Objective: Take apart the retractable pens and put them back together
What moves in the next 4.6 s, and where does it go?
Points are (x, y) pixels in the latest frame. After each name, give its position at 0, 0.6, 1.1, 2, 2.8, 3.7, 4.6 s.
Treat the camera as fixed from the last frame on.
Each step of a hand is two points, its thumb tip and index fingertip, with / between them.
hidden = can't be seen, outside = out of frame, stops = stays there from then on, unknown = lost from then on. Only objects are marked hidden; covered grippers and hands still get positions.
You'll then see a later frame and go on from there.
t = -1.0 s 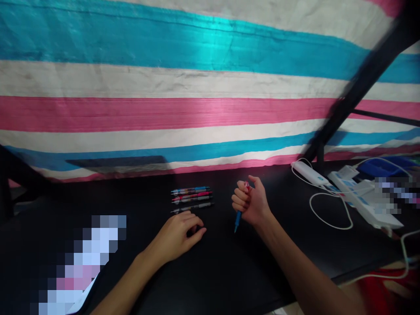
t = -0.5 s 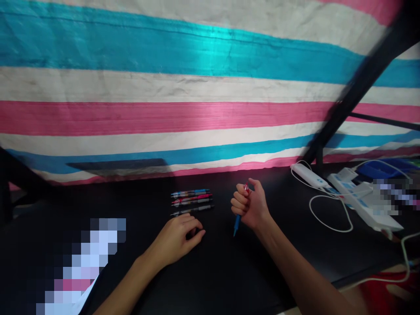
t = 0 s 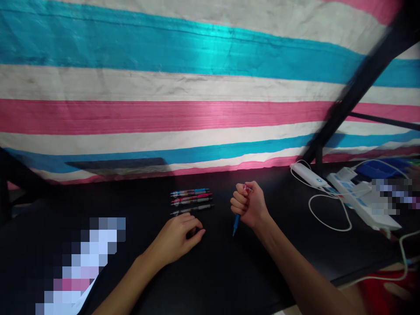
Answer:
blue and pink retractable pen: (240, 211) (237, 204) (234, 194) stops
gray retractable pen: (193, 209) (193, 209) (194, 209) (190, 210) (199, 200) (202, 206) (202, 209)
left hand: (203, 231)/(203, 233) (202, 228)/(201, 232) (188, 214)/(191, 209) (194, 211)/(191, 210) (183, 205)/(181, 200) (180, 211)/(187, 207) (185, 213)/(188, 207)
right hand: (245, 181)/(249, 195) (233, 188)/(231, 184) (230, 196)/(232, 188) (205, 210)/(205, 212) (214, 201)/(215, 200) (217, 199)/(226, 205) (215, 198)/(228, 215)

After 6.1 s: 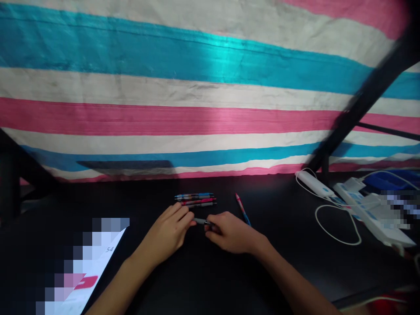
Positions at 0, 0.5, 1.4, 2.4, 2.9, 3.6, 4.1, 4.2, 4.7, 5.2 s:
gray retractable pen: (205, 222) (202, 228) (206, 219) (207, 207) (206, 209) (209, 204) (213, 202) stops
left hand: (191, 219)/(193, 222) (195, 220)/(193, 227) (197, 221)/(191, 234) (187, 208)/(180, 224) (188, 208)/(182, 225) (185, 205)/(178, 224) (182, 203)/(176, 221) stops
right hand: (211, 230)/(210, 229) (202, 235)/(211, 240) (212, 221)/(212, 222) (224, 206)/(224, 204) (223, 207)/(222, 203) (227, 207)/(231, 206) (235, 198)/(237, 194) stops

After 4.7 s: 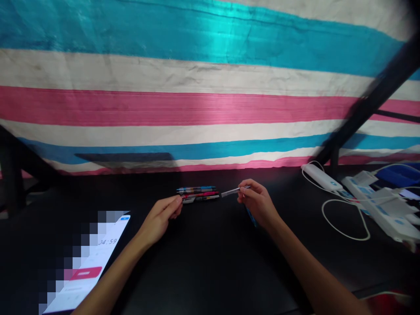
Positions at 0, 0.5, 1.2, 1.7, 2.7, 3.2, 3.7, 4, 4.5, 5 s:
gray retractable pen: (215, 196) (214, 197) (210, 202) (210, 204) (210, 203) (211, 203) (210, 209) (207, 219) stops
left hand: (182, 197)/(176, 215) (183, 197)/(177, 215) (187, 202)/(185, 214) (192, 210)/(197, 204) (191, 209)/(197, 202) (192, 209)/(198, 203) (196, 215)/(201, 210) (192, 217)/(198, 218) (194, 217)/(200, 216) (194, 218)/(202, 215)
right hand: (241, 190)/(242, 188) (240, 190)/(241, 188) (225, 207)/(227, 201) (225, 202)/(230, 207) (224, 207)/(224, 201) (224, 206)/(224, 199) (222, 214)/(221, 211) (216, 221)/(225, 227) (214, 222)/(215, 216) (213, 224)/(215, 228)

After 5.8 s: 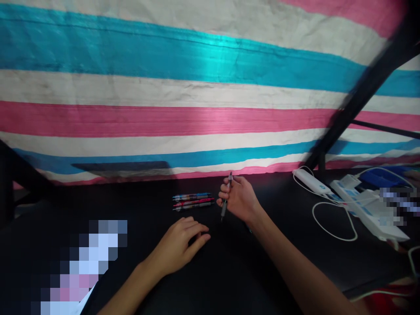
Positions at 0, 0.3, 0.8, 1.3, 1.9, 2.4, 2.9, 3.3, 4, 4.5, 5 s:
gray retractable pen: (226, 197) (227, 195) (231, 204) (232, 204) (233, 203) (235, 201) (236, 207) (237, 200) (236, 198) stops
gray retractable pen: (194, 206) (194, 206) (194, 206) (194, 206) (194, 206) (194, 206) (194, 206) (198, 205) (196, 204) (185, 203) (199, 205)
left hand: (209, 238)/(212, 233) (206, 235)/(209, 234) (203, 230)/(206, 231) (203, 230)/(206, 232) (203, 230)/(206, 232) (203, 230)/(205, 233) (192, 218)/(195, 213) (188, 218)/(192, 209) (187, 212)/(190, 209) (194, 214)/(194, 210) (186, 208)/(184, 201)
right hand: (232, 176)/(228, 183) (234, 169)/(234, 187) (237, 170)/(238, 191) (231, 178)/(238, 191) (233, 173)/(238, 190) (235, 170)/(238, 189) (230, 196)/(230, 196) (239, 203)/(235, 192) (219, 207)/(218, 208) (203, 226)/(201, 225) (214, 205)/(214, 218)

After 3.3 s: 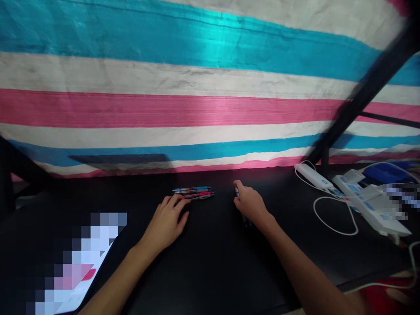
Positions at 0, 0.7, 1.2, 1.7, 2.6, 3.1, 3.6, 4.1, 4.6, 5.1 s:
gray retractable pen: (197, 199) (194, 198) (183, 196) (198, 199) (203, 207) (204, 207) (197, 207) (197, 203) stops
left hand: (187, 211)/(192, 202) (186, 205)/(189, 202) (192, 208)/(193, 204) (185, 202)/(183, 195) (184, 211)/(188, 209) (185, 212)/(185, 218) (182, 205)/(172, 222) (180, 200)/(173, 217) stops
right hand: (239, 197)/(235, 186) (219, 201)/(217, 201) (202, 219)/(200, 219) (213, 198)/(213, 212) (218, 197)/(226, 211) (217, 201)/(221, 214) (215, 208)/(211, 206) (217, 201)/(218, 202) (218, 198)/(217, 197) (218, 196)/(217, 204)

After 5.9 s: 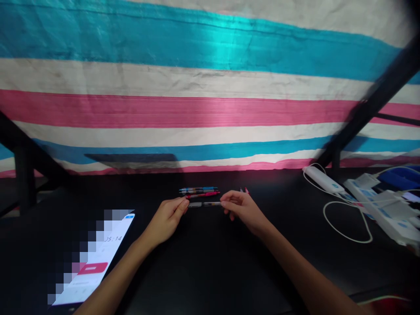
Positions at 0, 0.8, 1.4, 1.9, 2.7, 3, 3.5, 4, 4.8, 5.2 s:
gray retractable pen: (207, 204) (212, 194) (212, 197) (211, 201) (208, 202) (208, 204) (207, 204) (206, 204) (207, 204) (210, 206)
left hand: (190, 200)/(182, 216) (181, 197)/(176, 211) (184, 198)/(177, 212) (188, 201)/(181, 215) (192, 205)/(193, 203) (192, 205)/(193, 203) (192, 206)/(193, 203) (191, 205)/(192, 202) (190, 204)/(193, 203) (193, 210)/(200, 207)
right hand: (222, 202)/(223, 202) (237, 195)/(238, 189) (235, 197)/(235, 191) (229, 201)/(231, 195) (224, 198)/(224, 205) (224, 200)/(223, 206) (222, 203)/(223, 209) (223, 203)/(224, 214) (221, 203)/(222, 214) (225, 198)/(225, 210)

